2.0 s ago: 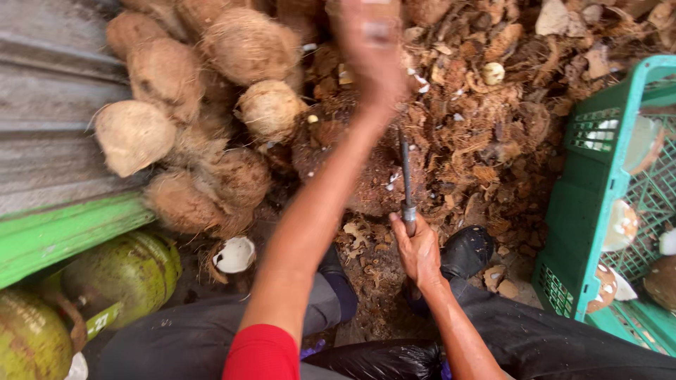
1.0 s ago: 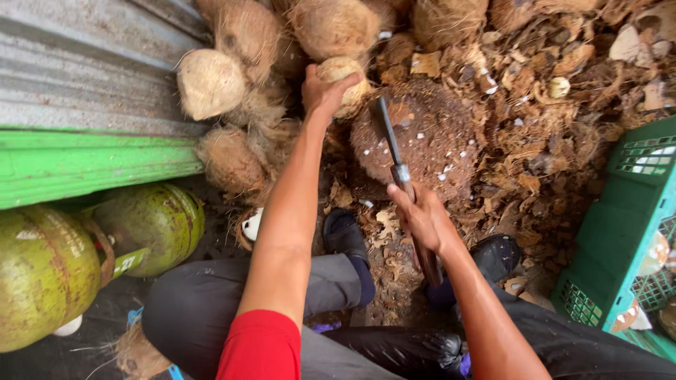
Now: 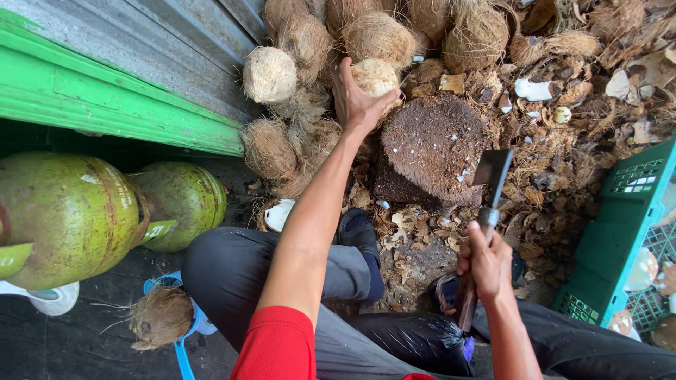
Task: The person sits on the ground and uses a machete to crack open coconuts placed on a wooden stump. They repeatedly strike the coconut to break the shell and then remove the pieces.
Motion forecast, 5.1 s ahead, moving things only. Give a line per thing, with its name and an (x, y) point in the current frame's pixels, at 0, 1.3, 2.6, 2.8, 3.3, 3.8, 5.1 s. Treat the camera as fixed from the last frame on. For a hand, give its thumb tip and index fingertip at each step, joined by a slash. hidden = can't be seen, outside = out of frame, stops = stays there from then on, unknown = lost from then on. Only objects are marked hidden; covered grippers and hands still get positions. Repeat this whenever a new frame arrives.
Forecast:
pale dehusked coconut: (372, 85) (421, 159) (427, 159) (430, 159) (429, 159) (429, 159) (438, 159)
machete with wooden handle: (487, 220) (478, 215) (465, 208) (510, 207) (465, 209) (484, 206) (482, 212)
left hand: (400, 93)/(345, 50) (415, 128)/(411, 134) (422, 124)/(418, 138) (425, 125)/(419, 139) (426, 125)/(418, 139) (428, 129)/(419, 142) (442, 120)/(431, 132)
right hand: (473, 223)/(467, 235) (467, 219)/(465, 228) (454, 211)/(454, 228) (476, 214)/(472, 225) (451, 212)/(453, 221) (461, 213)/(461, 229) (462, 218)/(464, 235)

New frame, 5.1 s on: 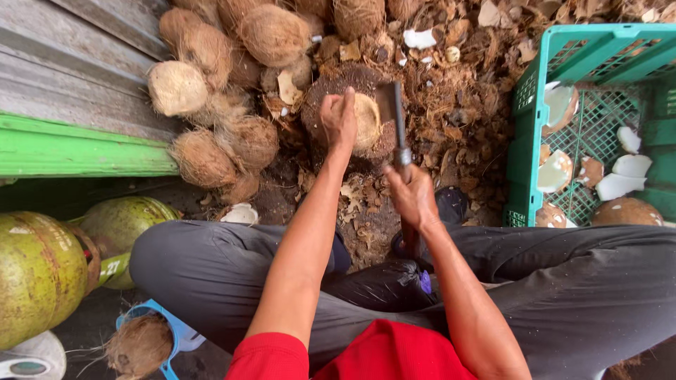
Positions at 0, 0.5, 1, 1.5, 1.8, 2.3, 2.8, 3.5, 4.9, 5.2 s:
machete with wooden handle: (404, 157) (419, 143) (418, 143) (401, 155) (393, 167) (398, 160) (401, 153) (403, 156) (424, 142) (396, 149)
left hand: (350, 86)/(346, 100) (337, 89)/(343, 102) (340, 93)/(345, 108) (347, 99)/(348, 108) (344, 99)/(342, 106) (338, 97)/(343, 114) (338, 94)/(342, 113) (342, 98)/(344, 117) (340, 92)/(341, 111) (344, 100)/(343, 109)
right hand: (388, 167)/(395, 182) (399, 160)/(403, 175) (392, 156)/(398, 172) (384, 156)/(393, 170) (383, 178)/(395, 196) (382, 163)/(390, 182) (385, 163)/(386, 176) (386, 168)/(389, 179) (395, 159)/(398, 174) (381, 165)/(392, 178)

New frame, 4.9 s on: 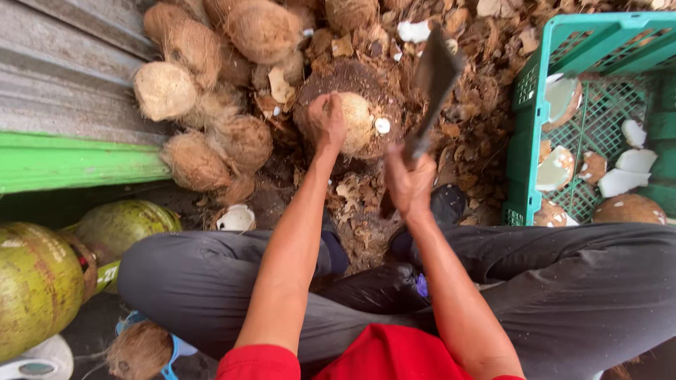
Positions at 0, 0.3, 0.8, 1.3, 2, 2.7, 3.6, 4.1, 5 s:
pale dehusked coconut: (346, 121) (343, 126) (340, 127) (345, 121) (347, 121) (334, 134) (346, 123) (346, 127) (350, 131)
machete with wooden handle: (418, 139) (391, 146) (393, 157) (411, 143) (387, 146) (381, 163) (428, 140) (391, 158) (398, 148)
left hand: (332, 89)/(334, 108) (336, 98)/(336, 106) (335, 93)/(336, 110) (334, 91)/(336, 114) (333, 90)/(334, 111) (322, 109)/(324, 120) (337, 98)/(341, 107) (342, 99)/(340, 107) (343, 101)/(343, 107)
right hand: (389, 158)/(392, 173) (376, 163)/(387, 177) (378, 168)/(391, 185) (389, 156)/(393, 175) (370, 157)/(380, 175) (371, 179)/(381, 189) (394, 152)/(399, 173) (373, 172)/(377, 183) (380, 161)/(391, 178)

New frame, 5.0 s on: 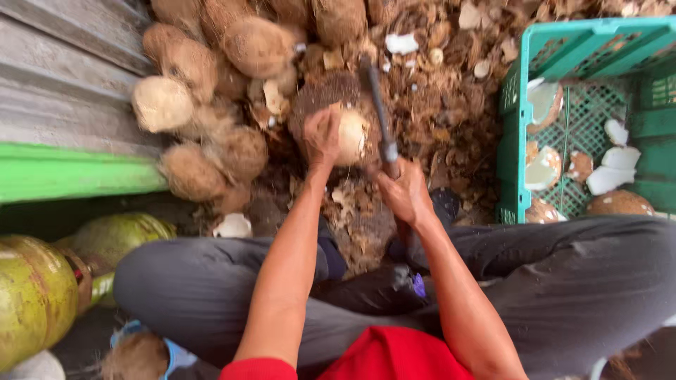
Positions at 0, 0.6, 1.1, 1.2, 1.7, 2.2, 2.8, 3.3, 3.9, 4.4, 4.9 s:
pale dehusked coconut: (342, 137) (335, 140) (336, 143) (339, 139) (323, 147) (337, 133) (336, 129) (341, 135) stops
machete with wooden handle: (390, 151) (370, 170) (377, 167) (394, 160) (372, 165) (401, 146) (386, 161) (412, 149) (379, 164) (386, 149) (403, 146)
left hand: (335, 108)/(335, 114) (325, 110)/(329, 114) (331, 116)/(331, 118) (330, 117)/(332, 119) (311, 122)/(314, 131) (322, 108)/(331, 124) (327, 103)/(331, 117) (332, 107)/(334, 120) (331, 109)/(332, 127) (332, 103)/(333, 117) (342, 100)/(337, 120)
right hand: (373, 164)/(384, 180) (362, 182)/(368, 192) (370, 178)/(378, 190) (377, 174)/(384, 188) (360, 180)/(369, 183) (381, 164)/(383, 176) (373, 169)/(382, 187) (385, 158)/(390, 179) (370, 166)/(380, 185) (370, 162)/(375, 172) (381, 156)/(383, 169)

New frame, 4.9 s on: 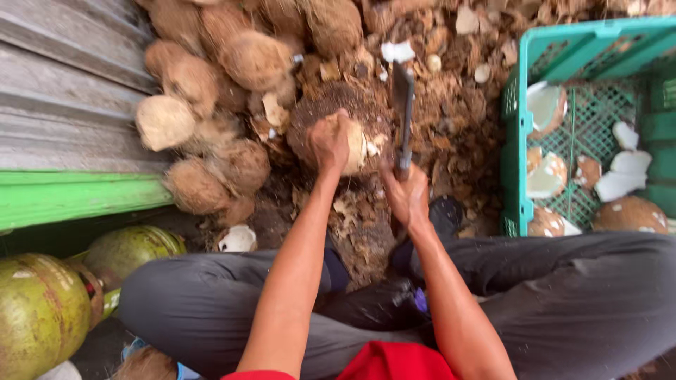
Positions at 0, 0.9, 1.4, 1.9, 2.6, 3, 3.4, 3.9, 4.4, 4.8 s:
machete with wooden handle: (404, 157) (398, 166) (389, 172) (399, 165) (389, 175) (401, 166) (385, 176) (394, 169) (408, 158) (422, 152)
left hand: (343, 112)/(339, 131) (337, 119)/(339, 123) (339, 119)/(341, 125) (335, 121)/(336, 127) (335, 124)/(337, 132) (336, 121)/(336, 130) (342, 122)/(339, 130) (366, 149)/(334, 126) (355, 117)/(345, 124) (346, 115)/(342, 126)
right hand: (382, 168)/(384, 181) (376, 179)/(381, 198) (375, 184)/(387, 202) (377, 177)/(384, 196) (371, 184)/(383, 199) (377, 178)/(383, 193) (375, 184)/(379, 195) (382, 181)/(392, 185) (393, 171)/(401, 176) (402, 165)/(408, 183)

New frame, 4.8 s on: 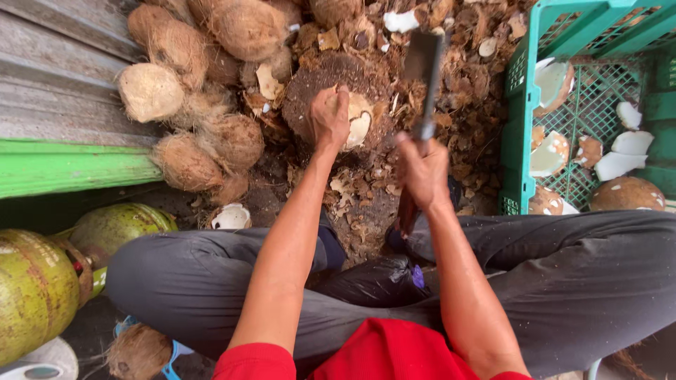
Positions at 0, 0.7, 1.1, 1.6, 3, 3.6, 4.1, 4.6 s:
machete with wooden handle: (425, 128) (388, 148) (394, 146) (385, 156) (386, 152) (386, 155) (390, 152) (382, 150)
left hand: (344, 88)/(340, 101) (341, 88)/(342, 100) (341, 91)/(341, 104) (341, 97)/(340, 109) (343, 94)/(338, 108) (362, 104)/(335, 95) (340, 84)/(339, 95) (330, 87)/(334, 99)
right hand: (403, 141)/(409, 160) (373, 158)/(383, 176) (375, 153)/(382, 168) (372, 160)/(384, 178) (371, 160)/(375, 173) (370, 167)/(379, 178) (369, 159)/(379, 177) (367, 158)/(376, 176)

